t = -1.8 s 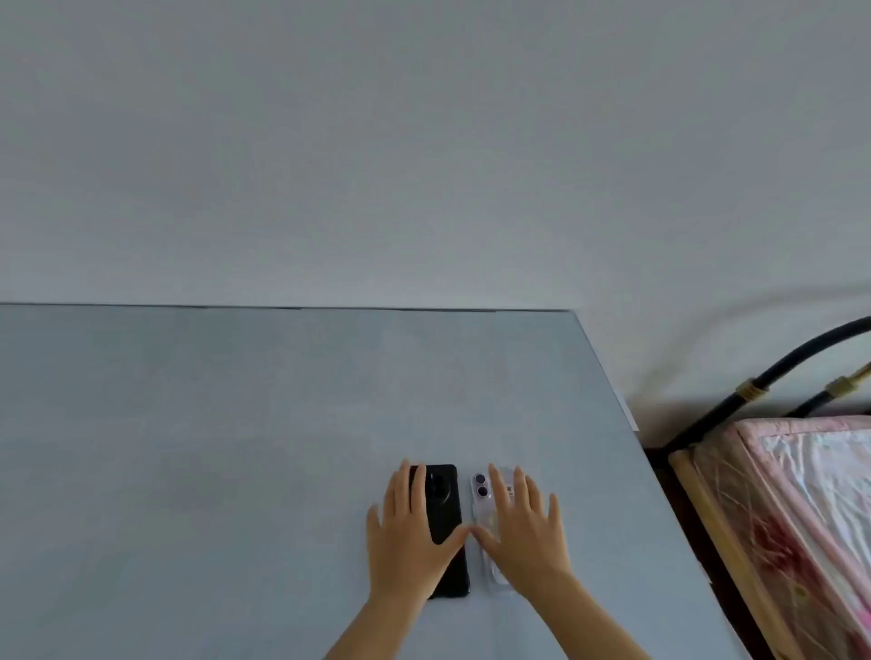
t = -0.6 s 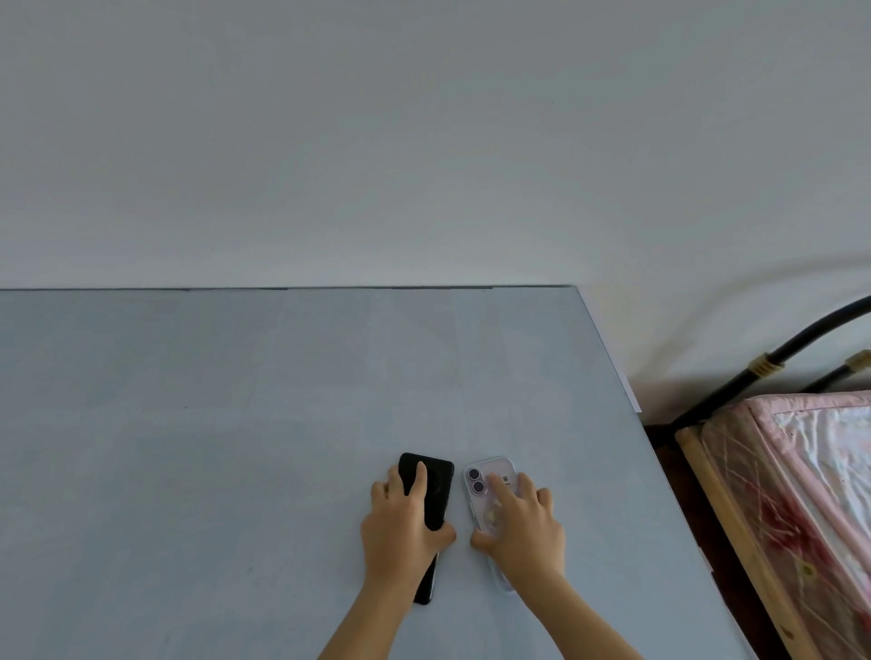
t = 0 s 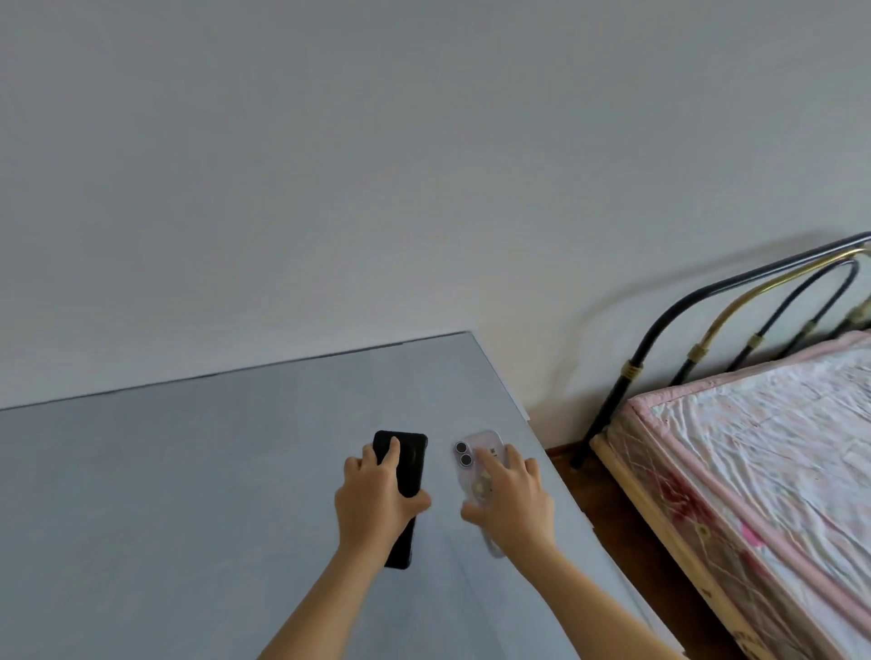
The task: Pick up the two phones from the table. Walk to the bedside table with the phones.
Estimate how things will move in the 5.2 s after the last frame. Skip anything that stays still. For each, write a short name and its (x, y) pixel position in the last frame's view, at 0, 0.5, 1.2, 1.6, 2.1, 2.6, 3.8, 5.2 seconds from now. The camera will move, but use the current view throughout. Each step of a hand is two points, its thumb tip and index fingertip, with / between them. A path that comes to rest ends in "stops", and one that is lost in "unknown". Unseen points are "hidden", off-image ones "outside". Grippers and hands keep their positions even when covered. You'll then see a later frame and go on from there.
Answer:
black phone: (397, 498) (501, 549) hidden hidden hidden hidden hidden hidden
white phone in clear case: (487, 491) (623, 609) hidden hidden hidden hidden hidden hidden
left hand: (423, 491)/(392, 435) (535, 559)/(518, 468) unknown
right hand: (464, 496)/(475, 446) (587, 594)/(628, 534) unknown

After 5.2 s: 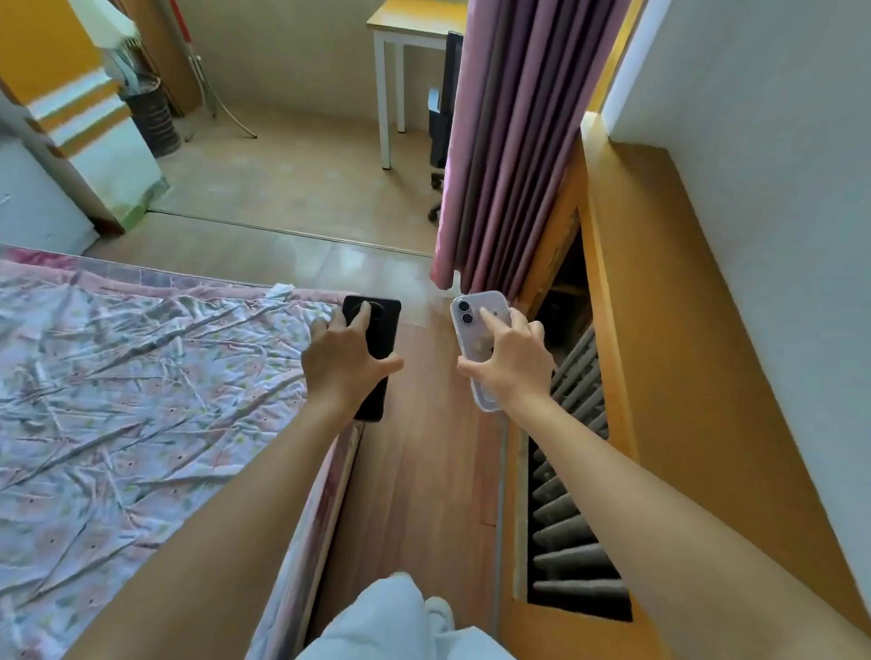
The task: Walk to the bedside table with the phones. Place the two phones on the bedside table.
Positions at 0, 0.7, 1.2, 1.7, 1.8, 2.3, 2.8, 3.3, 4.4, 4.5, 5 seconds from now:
black phone: (366, 358) (362, 179) (315, 119) (247, 92) (234, 89) (159, 93) (58, 95) outside outside outside outside
white phone in clear case: (486, 350) (443, 159) (376, 92) (297, 60) (282, 57) (193, 52) (99, 57) outside outside outside outside
left hand: (395, 357)/(363, 304) (381, 170)/(357, 142) (329, 107)/(298, 89) (260, 79)/(224, 63) (246, 76)/(208, 61) (171, 78)/(127, 69) (70, 81)/(20, 71) outside outside outside outside
right hand: (460, 355)/(486, 307) (425, 158)/(436, 133) (367, 97)/(363, 76) (291, 66)/(281, 48) (276, 63)/(264, 45) (192, 58)/(171, 42) (96, 64)/(73, 46) outside outside outside outside

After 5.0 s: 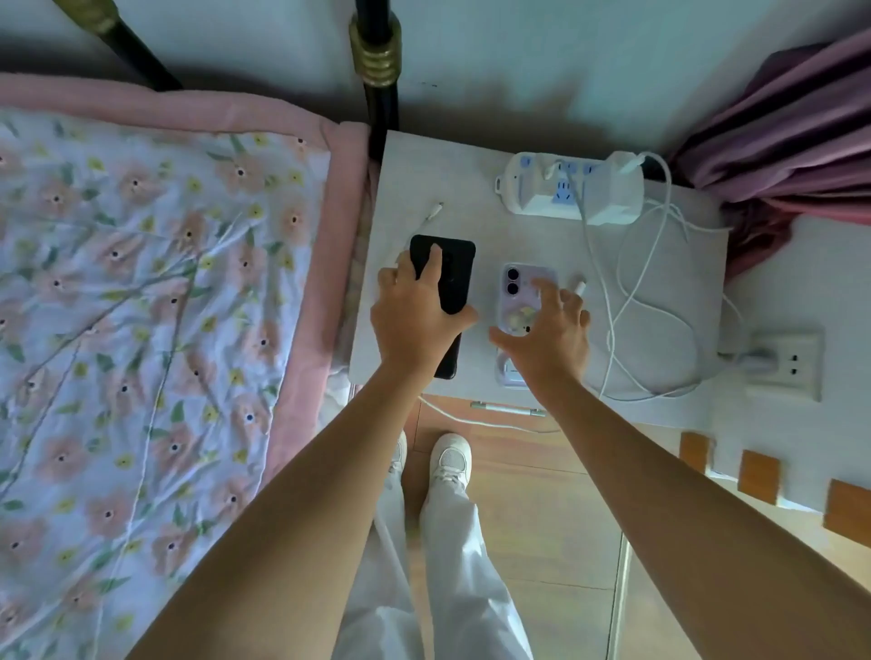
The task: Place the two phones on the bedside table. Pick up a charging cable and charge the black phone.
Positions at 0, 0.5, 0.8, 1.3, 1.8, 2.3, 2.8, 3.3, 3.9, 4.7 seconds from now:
white phone in clear case: (527, 323) (524, 299) stops
white charging cable with small adapter: (431, 215) (431, 215) (431, 215) (431, 215) (434, 207) (411, 281) (414, 344) (420, 370) stops
left hand: (468, 308)/(433, 248) (468, 301)/(420, 235) (473, 303)/(416, 242) (409, 233)/(422, 204) (432, 200)/(418, 208) (412, 277)/(420, 287) (413, 352)/(412, 341) (416, 373)/(416, 368) stops
right hand: (493, 330)/(533, 289) (491, 306)/(539, 264) (487, 298)/(552, 247) (493, 294)/(546, 256) (443, 312)/(458, 254) (453, 289)/(473, 234) (427, 289)/(441, 210) (429, 288)/(437, 233) (430, 293)/(440, 238) (427, 291)/(442, 241)

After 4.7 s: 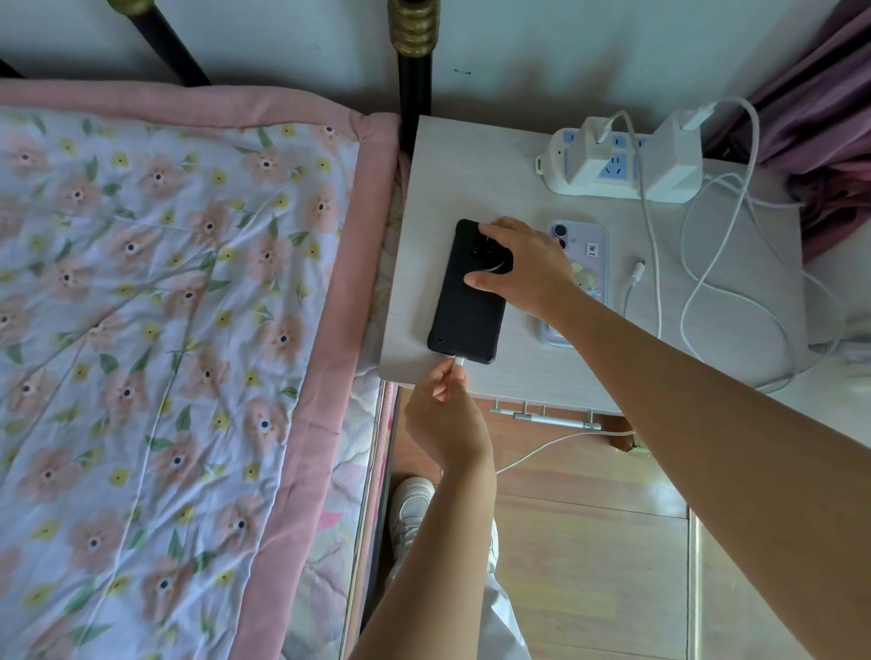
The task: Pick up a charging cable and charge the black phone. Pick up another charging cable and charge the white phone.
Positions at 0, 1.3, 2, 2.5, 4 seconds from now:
white charging cable with small adapter: (459, 363) (518, 441) stops
white charging cable with large adapter: (637, 274) (638, 280) (594, 350) (575, 364) (575, 357)
left hand: (452, 369)/(451, 358) (580, 277)/(559, 221) (594, 284)/(590, 211) (590, 283)/(582, 209) (590, 279)/(583, 205)
right hand: (468, 272)/(482, 220) (618, 275)/(633, 288) (584, 351)/(602, 351) (564, 370)/(575, 372) (562, 358)/(577, 361)

